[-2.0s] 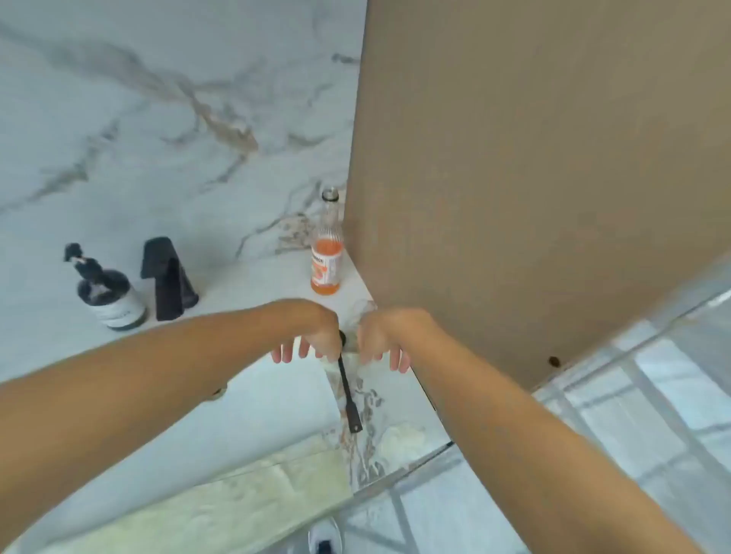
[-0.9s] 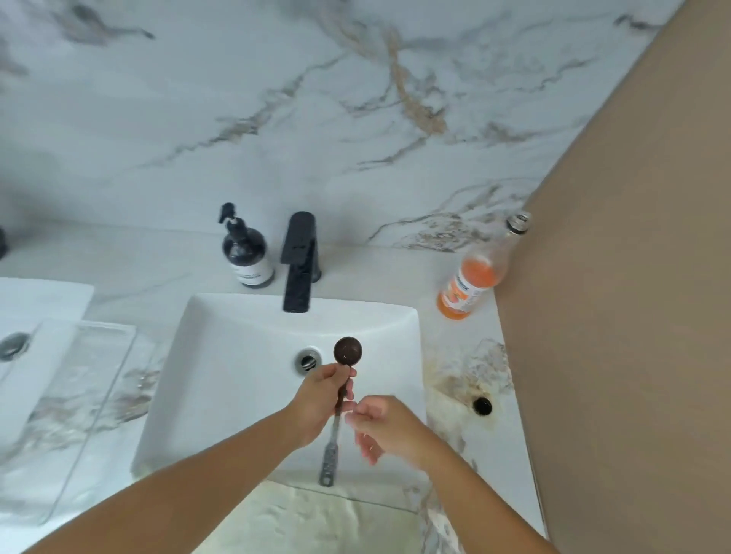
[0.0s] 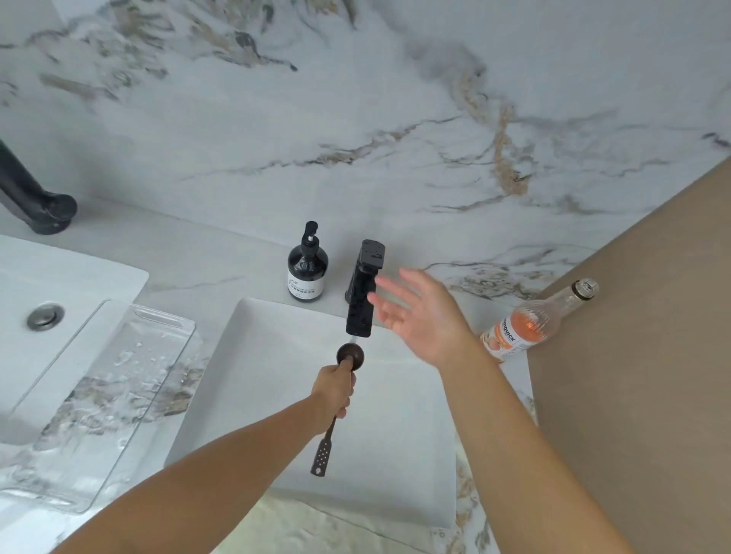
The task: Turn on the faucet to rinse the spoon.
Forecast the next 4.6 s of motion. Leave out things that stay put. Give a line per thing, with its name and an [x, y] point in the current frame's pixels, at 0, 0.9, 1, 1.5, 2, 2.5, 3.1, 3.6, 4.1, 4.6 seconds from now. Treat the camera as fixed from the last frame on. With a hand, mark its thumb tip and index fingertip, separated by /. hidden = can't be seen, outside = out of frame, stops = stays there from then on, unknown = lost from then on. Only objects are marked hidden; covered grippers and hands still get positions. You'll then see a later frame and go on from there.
dark brown long-handled spoon: [336, 410] [370, 378] [365, 388] [365, 378] [380, 369] [392, 379] [386, 317] [389, 337] [394, 367] [390, 374]
left hand: [348, 364]/[347, 383] [365, 346]/[371, 344] [364, 352]/[371, 349] [340, 354]/[351, 351] [326, 374]/[347, 372] [338, 359]/[357, 355] [348, 354]/[362, 354] [355, 365]/[365, 372] [348, 348]/[359, 348] [356, 344]/[363, 342]
right hand: [396, 276]/[393, 278] [371, 385]/[374, 417] [366, 392]/[370, 426] [373, 379]/[385, 416] [390, 362]/[411, 385] [407, 360]/[432, 356] [387, 307]/[383, 314] [393, 322]/[389, 324] [397, 363]/[394, 364] [390, 371]/[385, 370]

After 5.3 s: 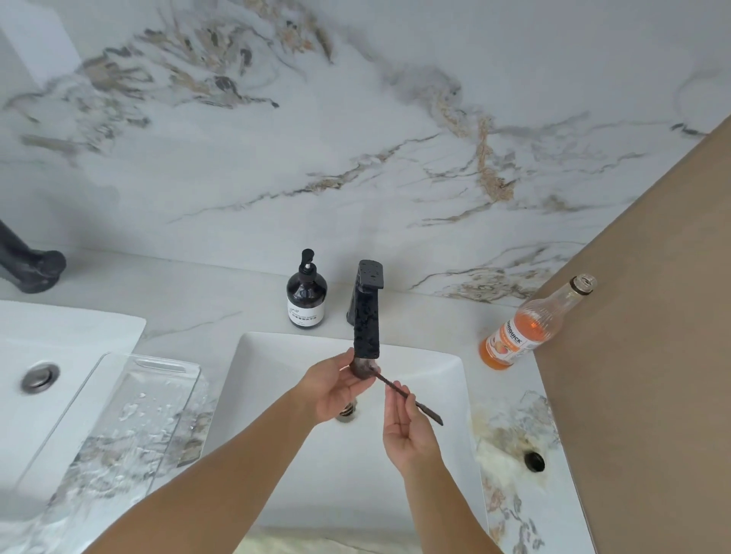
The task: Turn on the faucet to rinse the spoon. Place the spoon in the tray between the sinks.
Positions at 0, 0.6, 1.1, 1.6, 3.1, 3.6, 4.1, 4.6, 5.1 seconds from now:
dark brown long-handled spoon: [395, 390] [401, 390] [366, 369] [363, 372] [399, 390] [406, 402] [398, 411] [384, 393] [394, 354]
left hand: [357, 352]/[372, 360] [356, 356]/[366, 363] [319, 360]/[333, 371] [311, 365]/[322, 375] [335, 375]/[349, 356] [372, 279]/[368, 301] [320, 352]/[328, 373] [373, 345]/[386, 349] [417, 276]/[418, 294]
right hand: [403, 393]/[396, 389] [404, 388]/[399, 392] [358, 363]/[350, 363] [361, 364]/[356, 366] [449, 417]/[440, 401] [453, 433]/[446, 417] [442, 460]/[434, 442] [389, 448]/[377, 429] [367, 418]/[344, 404]

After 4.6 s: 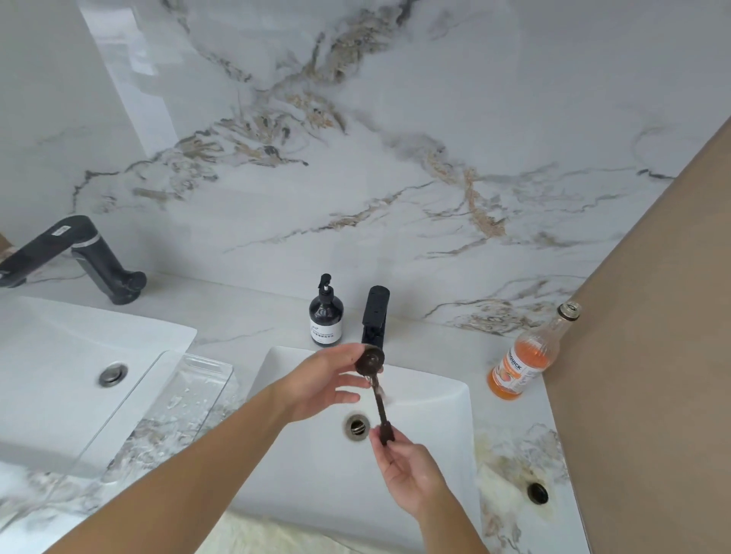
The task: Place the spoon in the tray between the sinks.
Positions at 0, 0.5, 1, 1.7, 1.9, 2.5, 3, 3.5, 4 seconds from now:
dark brown long-handled spoon: [378, 396] [377, 351] [378, 354] [406, 381] [410, 386] [309, 383] [170, 421] [169, 435] [165, 437]
left hand: [364, 346]/[380, 355] [388, 283]/[398, 302] [385, 310]/[376, 307] [403, 339]/[403, 324] [417, 366]/[415, 335] [313, 346]/[299, 327] [189, 382]/[189, 369] [185, 404]/[193, 395] [179, 403]/[181, 394]
right hand: [383, 452]/[374, 434] [357, 409]/[339, 395] [368, 368]/[363, 366] [393, 397]/[395, 390] [397, 402]/[398, 397] [303, 404]/[296, 397] [152, 437]/[158, 432] [168, 442]/[163, 434] [163, 441]/[161, 434]

